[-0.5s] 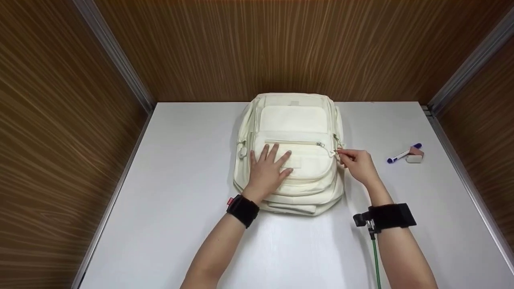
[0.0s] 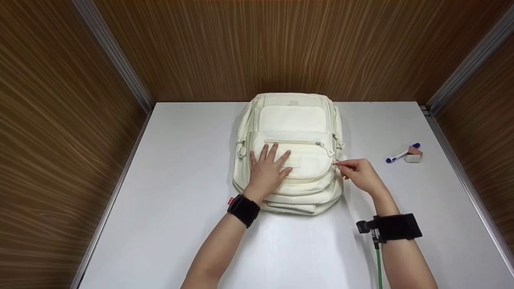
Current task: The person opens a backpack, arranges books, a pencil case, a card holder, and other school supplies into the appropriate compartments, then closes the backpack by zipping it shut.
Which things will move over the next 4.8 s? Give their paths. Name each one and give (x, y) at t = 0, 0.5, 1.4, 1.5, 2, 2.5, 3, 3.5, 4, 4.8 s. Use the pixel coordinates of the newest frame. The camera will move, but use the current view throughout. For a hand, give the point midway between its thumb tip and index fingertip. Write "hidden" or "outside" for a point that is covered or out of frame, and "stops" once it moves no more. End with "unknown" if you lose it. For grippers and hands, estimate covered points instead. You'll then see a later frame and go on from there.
left hand: (295, 158) (295, 158) (295, 157) (294, 157) (305, 178) (304, 182) (303, 180) (290, 180) (273, 178) (270, 177)
right hand: (341, 164) (334, 178) (307, 185) (309, 185) (307, 191) (315, 177) (313, 177) (314, 178) (314, 177) (288, 174)

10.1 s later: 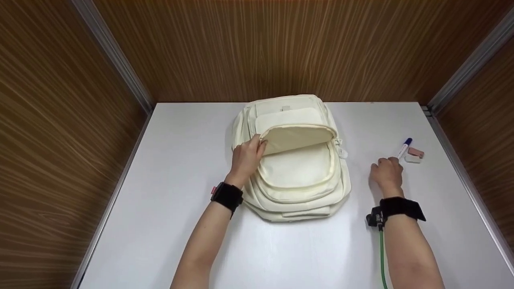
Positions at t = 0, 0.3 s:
white marker with blue cap: (403, 151) (375, 155)

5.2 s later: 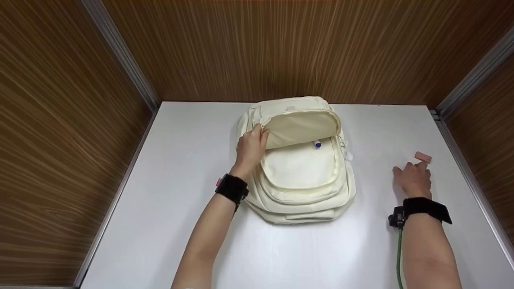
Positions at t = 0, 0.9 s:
right hand: (406, 164) (405, 178)

